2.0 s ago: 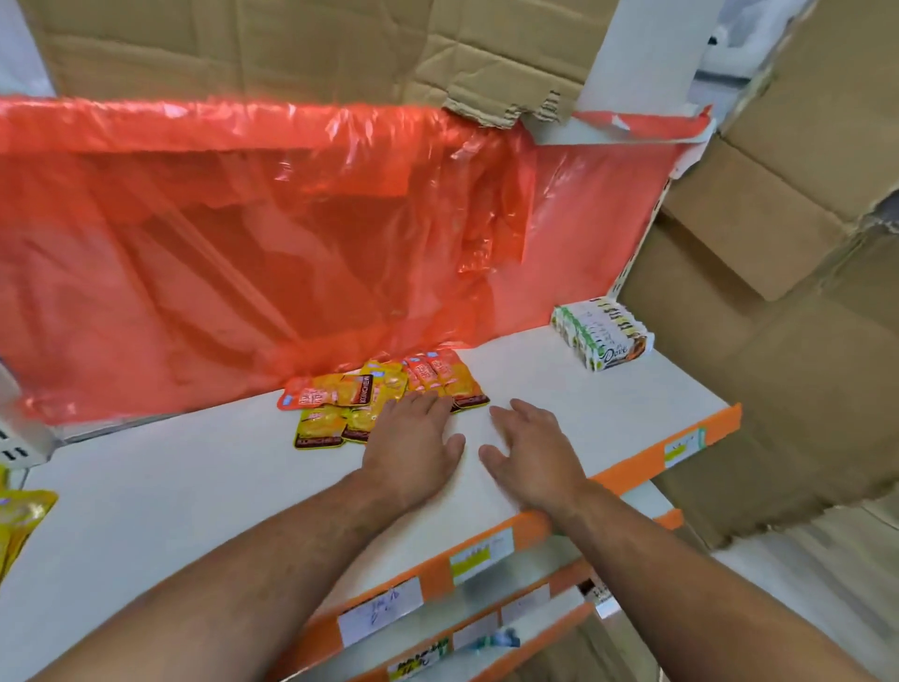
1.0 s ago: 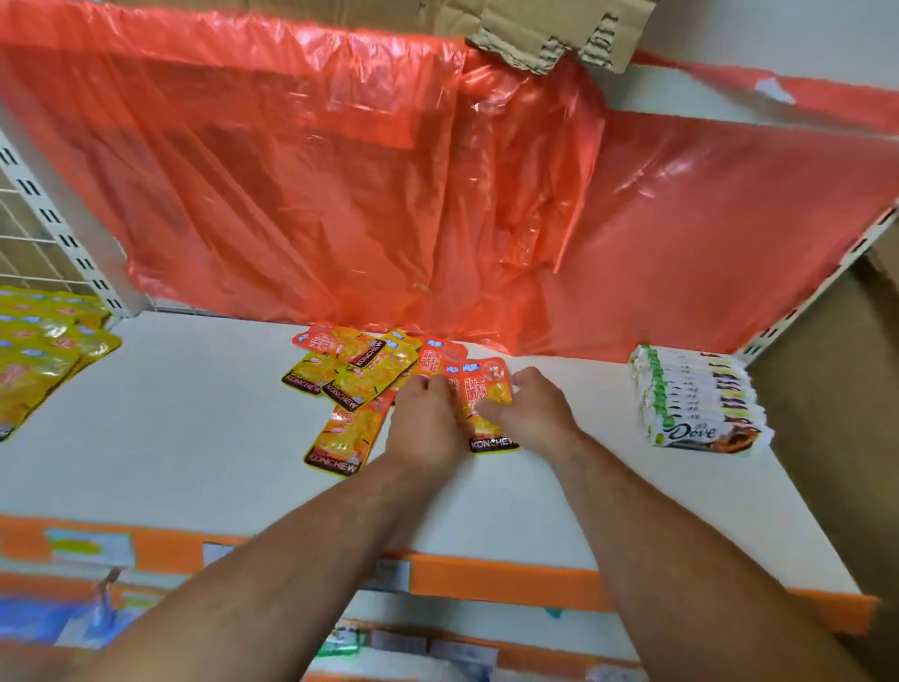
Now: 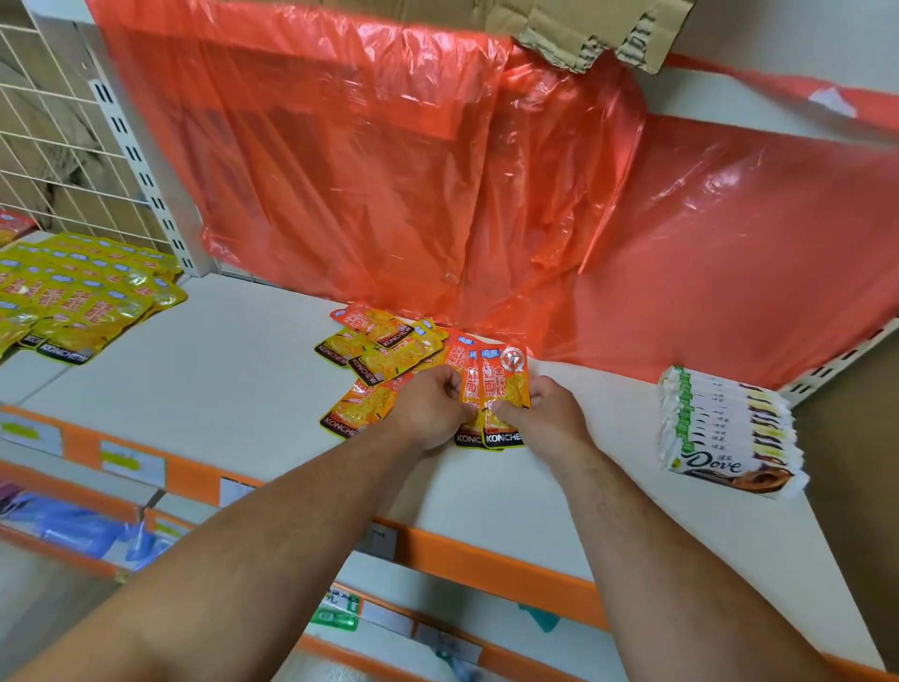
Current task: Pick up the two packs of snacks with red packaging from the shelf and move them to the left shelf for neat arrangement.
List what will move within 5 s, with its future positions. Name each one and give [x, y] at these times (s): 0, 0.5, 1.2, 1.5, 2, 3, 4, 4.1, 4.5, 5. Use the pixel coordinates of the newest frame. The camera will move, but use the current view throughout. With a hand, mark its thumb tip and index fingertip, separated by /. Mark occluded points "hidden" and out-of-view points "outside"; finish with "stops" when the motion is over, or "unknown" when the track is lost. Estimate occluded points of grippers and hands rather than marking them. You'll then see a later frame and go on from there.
red snack pack: [472, 398] [380, 375] outside outside outside outside outside outside outside outside
red snack pack: [504, 397] [406, 375] outside outside outside outside outside outside outside outside
left hand: [473, 413]/[457, 398] [376, 394]/[359, 393] outside outside outside outside outside outside outside outside
right hand: [487, 403]/[505, 396] [416, 392]/[413, 386] outside outside outside outside outside outside outside outside

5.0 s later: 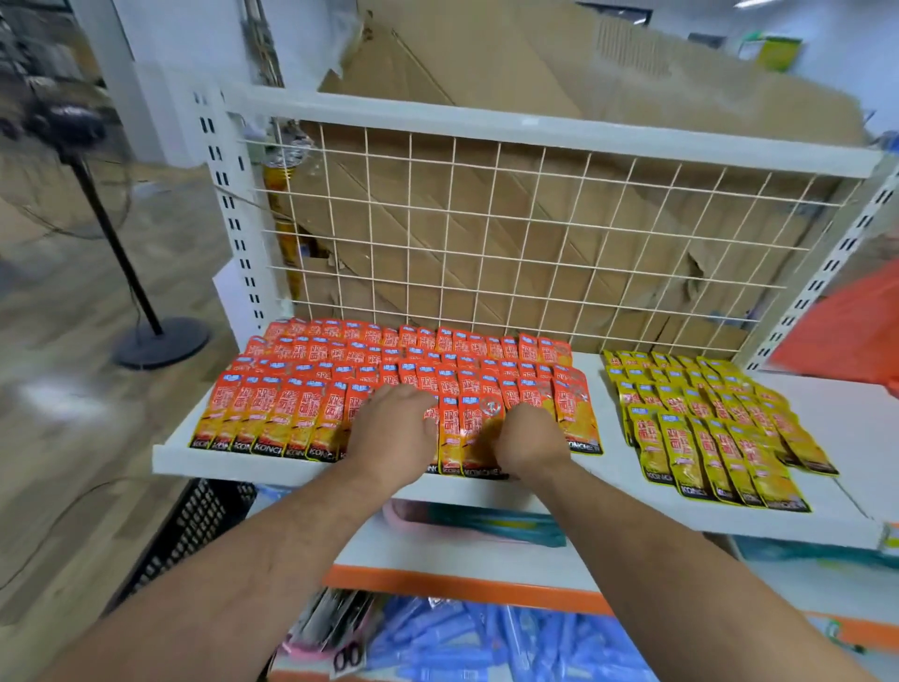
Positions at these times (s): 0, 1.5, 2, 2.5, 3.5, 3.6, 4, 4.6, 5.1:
red snack pack: [482, 435] [551, 462] hidden hidden hidden hidden hidden hidden hidden
left hand: [432, 413]/[434, 395] outside/[889, 513] outside outside outside outside outside outside outside
right hand: [506, 437]/[506, 443] outside outside outside outside outside outside outside outside

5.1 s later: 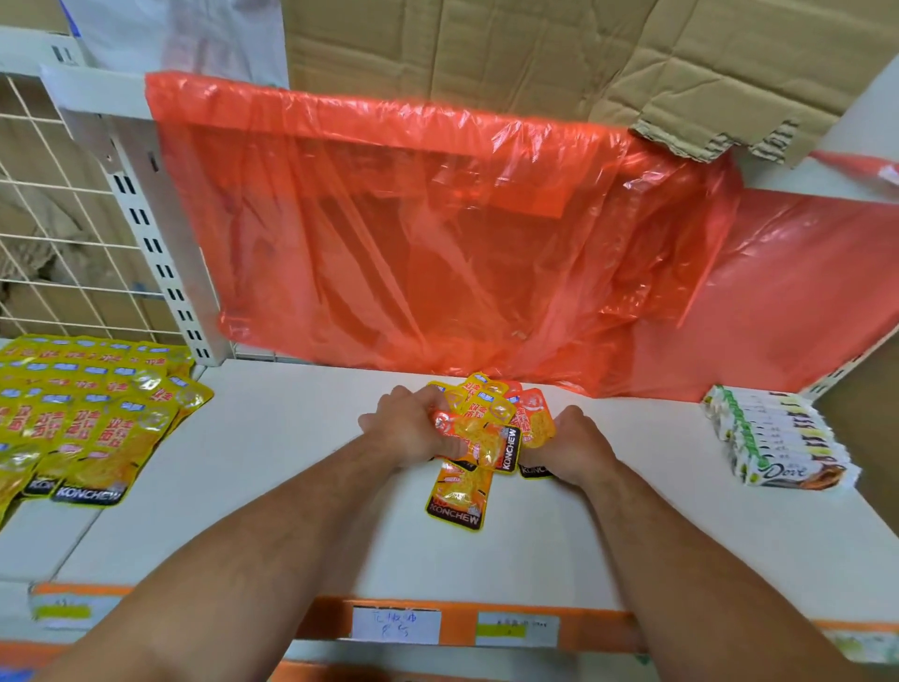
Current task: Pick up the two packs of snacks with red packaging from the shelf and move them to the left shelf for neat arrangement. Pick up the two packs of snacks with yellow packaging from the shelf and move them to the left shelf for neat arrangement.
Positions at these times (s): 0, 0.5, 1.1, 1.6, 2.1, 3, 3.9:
red snack pack: [478, 440] [440, 418] [399, 421] [349, 459] [272, 553] outside outside
red snack pack: [532, 426] [545, 424] [487, 428] [406, 444] [326, 517] outside outside
left hand: [472, 444]/[449, 410] [428, 421]/[417, 410] [370, 440]/[382, 401] [348, 432]/[345, 428] [275, 558]/[269, 534] outside outside
right hand: [511, 461]/[549, 437] [545, 450]/[557, 441] [492, 437]/[486, 434] [396, 462]/[416, 465] [325, 543]/[323, 540] outside outside

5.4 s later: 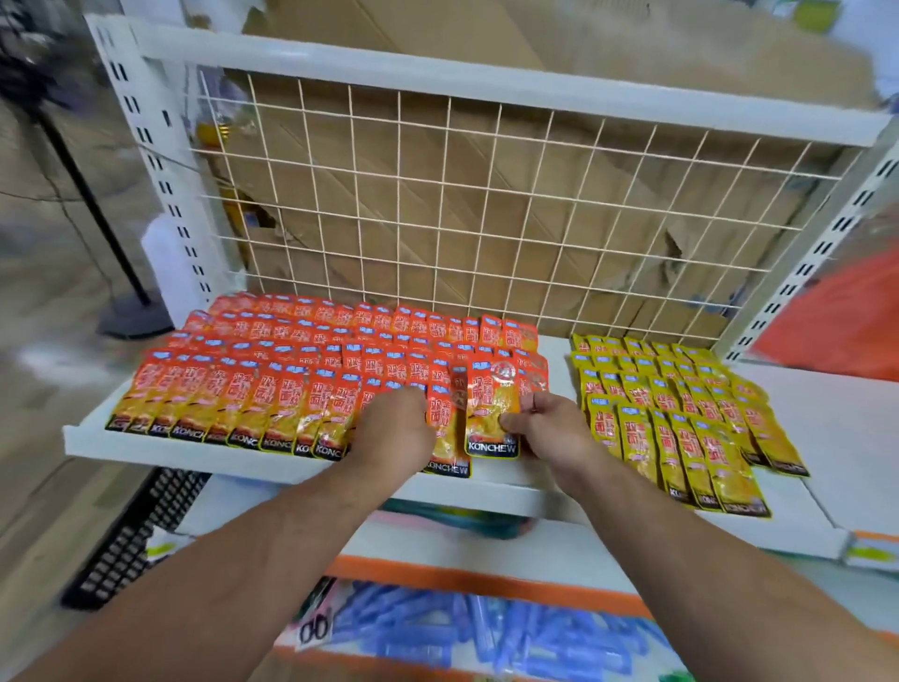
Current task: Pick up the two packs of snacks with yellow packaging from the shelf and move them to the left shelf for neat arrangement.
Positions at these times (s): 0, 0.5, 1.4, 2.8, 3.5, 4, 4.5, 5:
red snack pack: [493, 409] [475, 431] [479, 434] [499, 440] stops
left hand: [415, 423]/[420, 411] [424, 396]/[418, 372] [461, 445]/[439, 403] outside outside outside outside outside
right hand: [500, 428]/[515, 418] [490, 447]/[503, 438] [497, 433]/[508, 426] outside outside outside outside outside

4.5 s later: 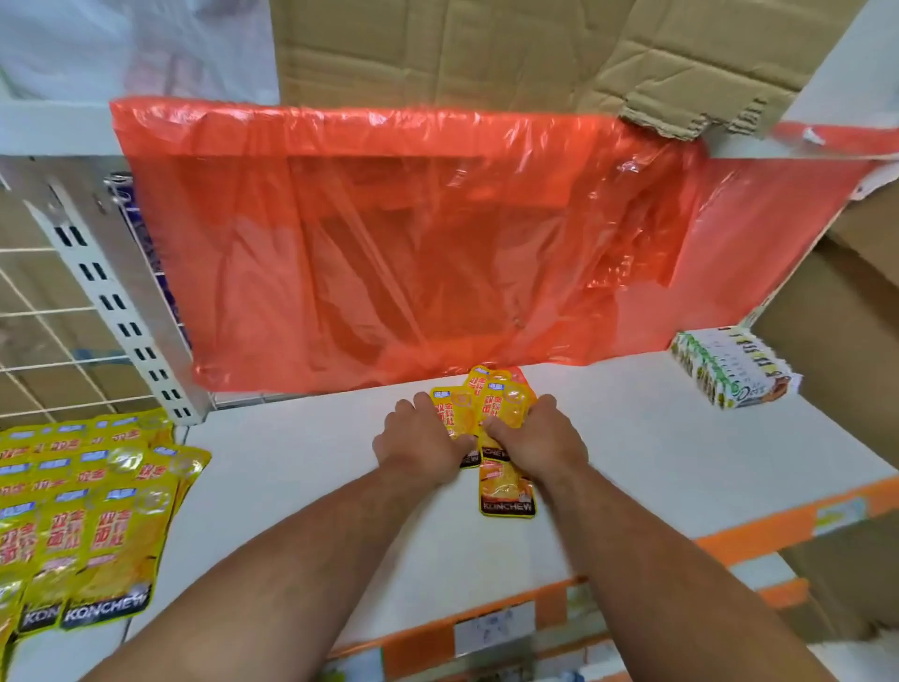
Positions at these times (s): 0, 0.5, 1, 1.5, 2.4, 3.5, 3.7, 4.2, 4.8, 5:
yellow snack pack: [454, 416] [441, 419] [440, 425] [405, 443] outside outside outside outside outside outside
yellow snack pack: [503, 412] [529, 410] [535, 415] [531, 427] [150, 649] [105, 586] [96, 603] [81, 606] [73, 607] [69, 612]
left hand: [472, 434]/[422, 408] [428, 437]/[417, 429] [429, 442]/[426, 432] [396, 458]/[391, 446] outside outside outside outside outside outside
right hand: [486, 417]/[532, 415] [523, 429]/[538, 430] [534, 425]/[546, 432] [536, 442]/[547, 447] [176, 659]/[191, 655] [126, 594]/[139, 582] [118, 607]/[133, 592] [106, 610]/[124, 588] [101, 612]/[117, 591] [99, 620]/[114, 597]

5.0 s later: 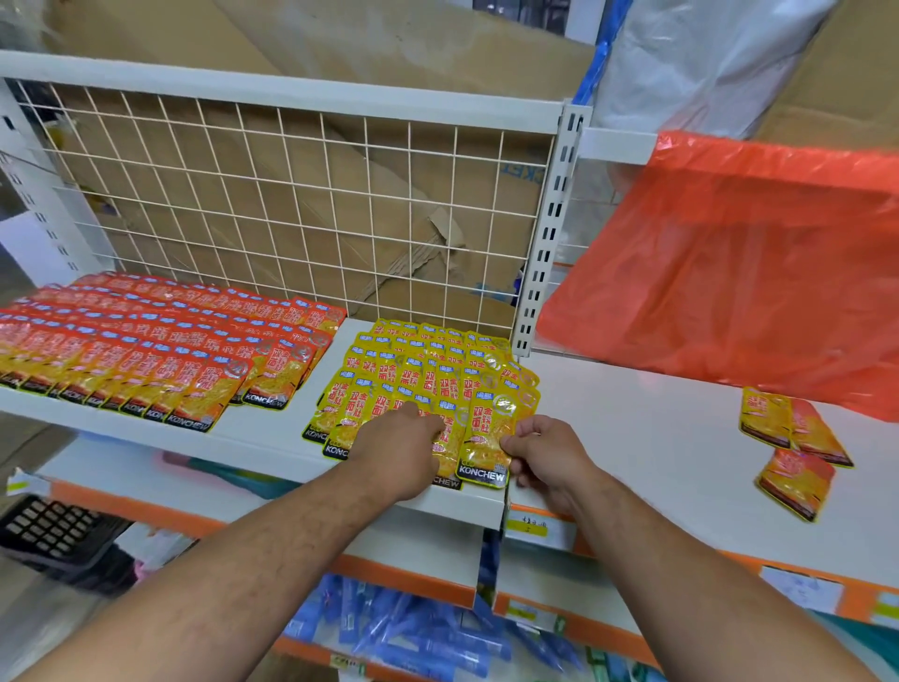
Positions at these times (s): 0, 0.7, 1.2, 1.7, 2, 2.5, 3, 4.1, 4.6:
yellow snack pack: [490, 436] [474, 446] [479, 450] [479, 450] [479, 450] [479, 450] [479, 450] [479, 450] hidden
red snack pack: [795, 482] [795, 482] [795, 482] [795, 482] [795, 482] [818, 482] [806, 485] [738, 456] [531, 486]
red snack pack: [818, 433] [818, 433] [818, 433] [818, 433] [818, 433] [818, 433] [847, 436] [810, 463] [593, 485]
left hand: [438, 448]/[442, 422] [431, 434]/[427, 408] [483, 468]/[479, 428] [615, 533]/[604, 479] [702, 519]/[688, 471] [818, 481]/[772, 468] [817, 498]/[781, 469] [729, 473]/[722, 454] [522, 502]/[512, 482]
right hand: [502, 449]/[515, 438] [488, 452]/[502, 454] [519, 456]/[526, 447] [672, 543]/[686, 512] [761, 531]/[770, 506] [847, 473]/[843, 449] [840, 445]/[833, 448] [806, 476]/[819, 481] [608, 494]/[624, 499]

